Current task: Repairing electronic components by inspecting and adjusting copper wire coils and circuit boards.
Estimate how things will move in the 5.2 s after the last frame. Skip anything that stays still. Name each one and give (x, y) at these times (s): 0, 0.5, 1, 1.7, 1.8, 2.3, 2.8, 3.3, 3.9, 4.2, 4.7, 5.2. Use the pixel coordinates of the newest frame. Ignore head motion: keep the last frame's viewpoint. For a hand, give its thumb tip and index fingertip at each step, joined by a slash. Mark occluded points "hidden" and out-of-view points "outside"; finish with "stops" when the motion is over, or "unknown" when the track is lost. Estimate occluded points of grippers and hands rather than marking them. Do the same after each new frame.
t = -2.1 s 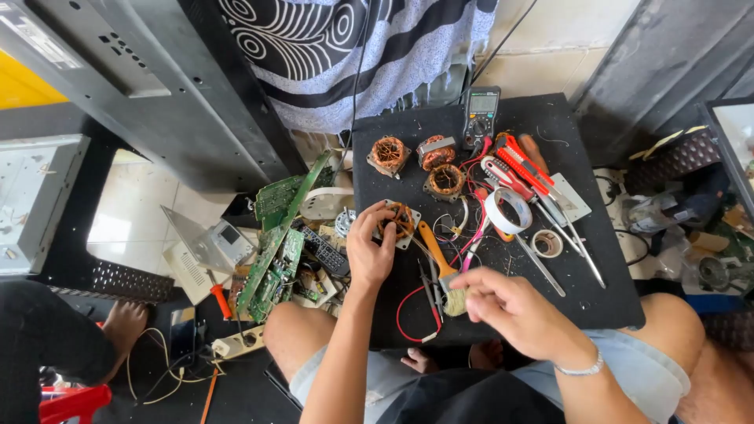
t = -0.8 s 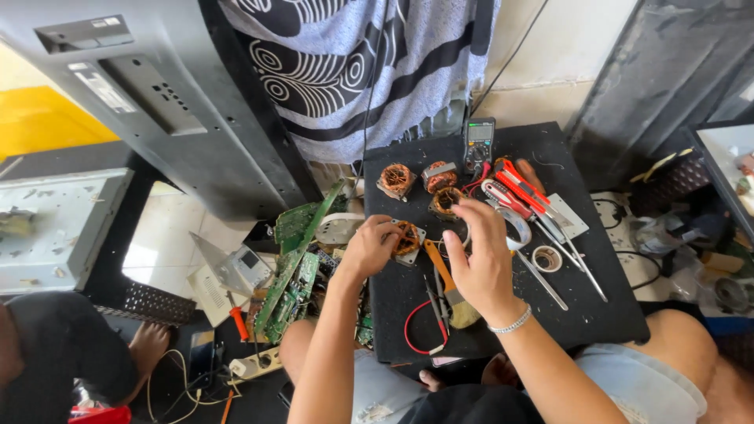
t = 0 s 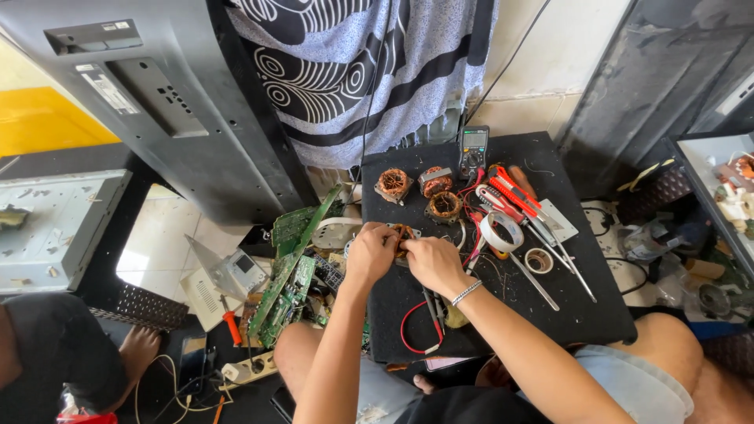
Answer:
left hand: (392, 239)/(395, 239) (386, 240)/(391, 241) (390, 244)/(392, 242) (391, 240)/(393, 243) (389, 239)/(391, 241) (387, 243)/(392, 242) (389, 241)/(392, 241) (387, 242)/(393, 242) (385, 242)/(391, 239) (383, 242)/(388, 241) (388, 242)/(388, 242) (386, 235)/(382, 229)
right hand: (413, 252)/(411, 256) (414, 267)/(407, 249) (416, 277)/(410, 247) (414, 266)/(402, 246) (414, 267)/(397, 246) (408, 265)/(399, 247) (410, 261)/(401, 246) (401, 250)/(403, 249) (398, 248)/(389, 250) (396, 259)/(392, 244) (400, 267)/(401, 248) (402, 266)/(398, 245)

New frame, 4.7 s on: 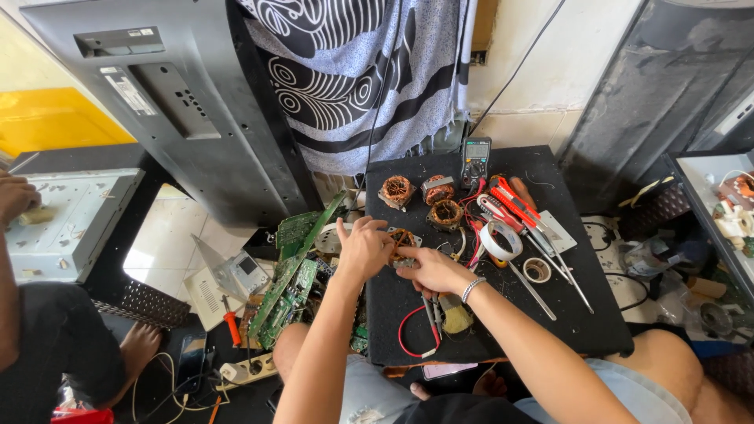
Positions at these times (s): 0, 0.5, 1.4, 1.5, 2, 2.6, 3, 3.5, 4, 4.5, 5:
left hand: (389, 247)/(390, 247) (388, 240)/(384, 235) (404, 245)/(400, 256) (401, 259)/(397, 260) (390, 253)/(388, 242) (291, 293)/(273, 272) (379, 247)/(379, 229) (393, 247)/(394, 236) (392, 248)/(396, 244) stops
right hand: (401, 271)/(402, 254) (403, 271)/(400, 250) (397, 237)/(396, 242) (396, 236)/(396, 240) (400, 234)/(399, 240) (404, 235)/(398, 238) (409, 235)/(404, 238) (421, 238)/(410, 234) (417, 240)/(405, 240) (410, 244)/(403, 245) (403, 246)/(399, 245)

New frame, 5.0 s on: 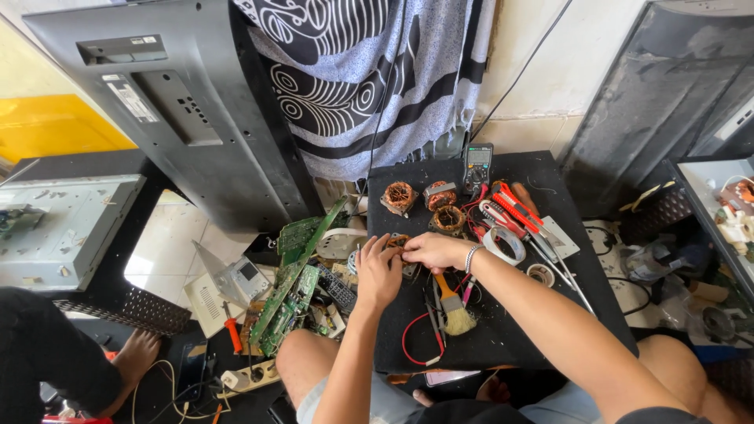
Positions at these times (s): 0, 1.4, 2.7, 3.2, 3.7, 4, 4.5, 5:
left hand: (397, 258)/(400, 251) (402, 257)/(399, 255) (386, 254)/(396, 256) (385, 255)/(391, 255) (402, 276)/(391, 248) (408, 276)/(392, 255) (394, 262)/(395, 253) (393, 259)/(395, 261)
right hand: (407, 255)/(402, 253) (411, 272)/(409, 255) (407, 286)/(407, 262) (397, 283)/(402, 261) (413, 265)/(412, 254) (408, 267)/(405, 249) (406, 264)/(400, 250) (403, 271)/(401, 260)

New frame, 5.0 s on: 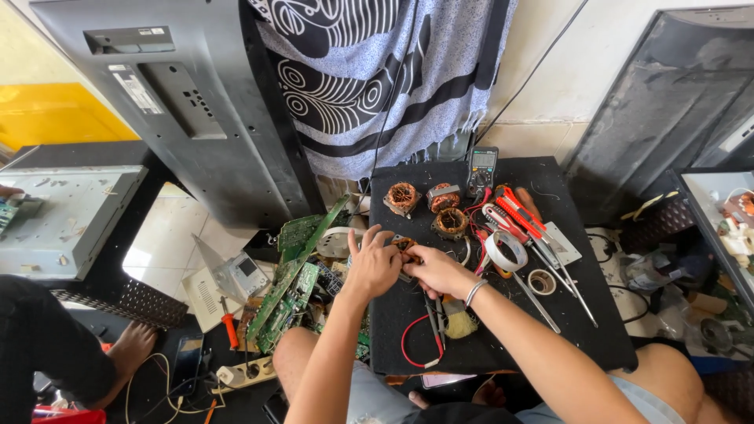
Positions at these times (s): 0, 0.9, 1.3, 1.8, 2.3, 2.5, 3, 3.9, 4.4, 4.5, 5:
thin copper wire strand: hidden hidden hidden hidden hidden hidden hidden (415, 259) (414, 266) (413, 268) (407, 284)
left hand: (395, 256)/(397, 258) (396, 254)/(399, 252) (393, 258)/(395, 254) (391, 259)/(396, 252) (395, 256)/(398, 249) (393, 255)/(395, 253) (397, 259)/(395, 259) (386, 243)/(389, 253) (424, 270)/(425, 257) (443, 326)/(434, 291) (349, 268)/(341, 251)
right hand: (405, 268)/(403, 257) (407, 269)/(403, 261) (403, 280)/(404, 258) (409, 276)/(409, 257) (402, 281)/(402, 256) (399, 276)/(396, 258) (399, 278)/(397, 261) (421, 274)/(413, 259) (409, 226)/(395, 239) (414, 236)/(402, 239) (425, 240)/(421, 245)

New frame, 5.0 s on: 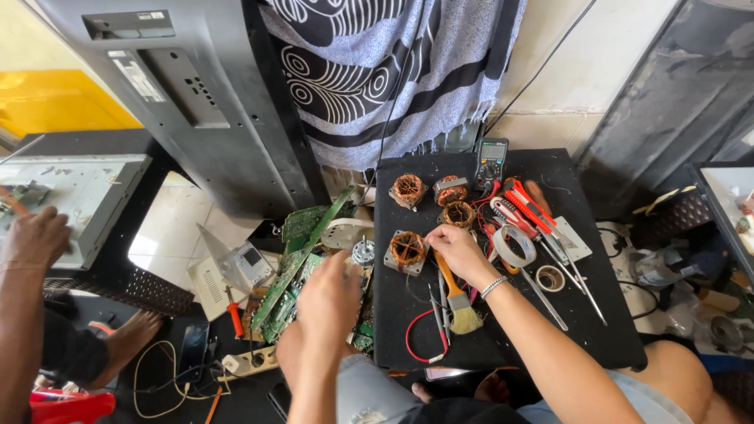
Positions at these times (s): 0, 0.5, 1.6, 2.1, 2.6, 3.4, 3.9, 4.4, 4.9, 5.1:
thin copper wire strand: (411, 285) (431, 254) (456, 245) (456, 245) (456, 245) (487, 281) (436, 240) (419, 250) hidden hidden
left hand: (353, 269)/(344, 252) (409, 253)/(409, 248) (415, 247)/(412, 245) (415, 245)/(412, 248) (414, 250)/(411, 252) (412, 247)/(411, 251) (413, 250)/(412, 253) (403, 249)/(400, 246) (400, 256)/(399, 256) (400, 256)/(401, 255)
right hand: (431, 240)/(427, 245) (438, 245)/(433, 244) (678, 357)/(693, 344) unknown

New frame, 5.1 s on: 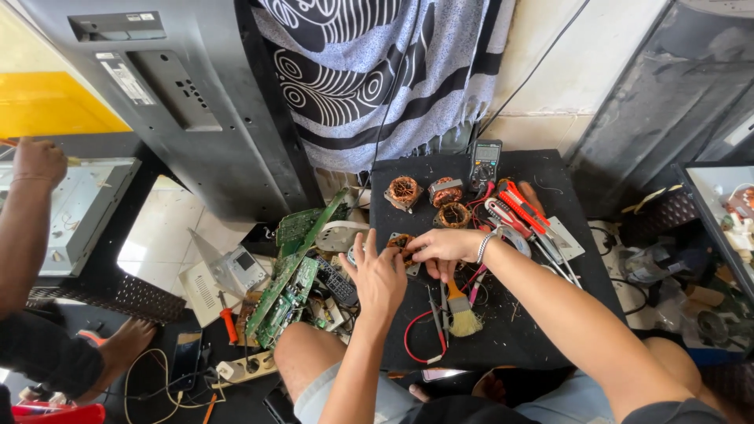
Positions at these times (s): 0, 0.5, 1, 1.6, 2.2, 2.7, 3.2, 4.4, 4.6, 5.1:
thin copper wire strand: hidden hidden hidden hidden hidden (399, 316) (393, 325) (418, 286) (416, 297) (413, 290)
right hand: (417, 260)/(409, 251) (417, 260)/(405, 248) (411, 259)/(404, 248) (421, 265)/(409, 251) (427, 262)/(416, 255) (427, 276)/(414, 258) (415, 287)/(411, 256) (420, 257)/(412, 255) (420, 263)/(412, 252) (411, 262)/(402, 250)

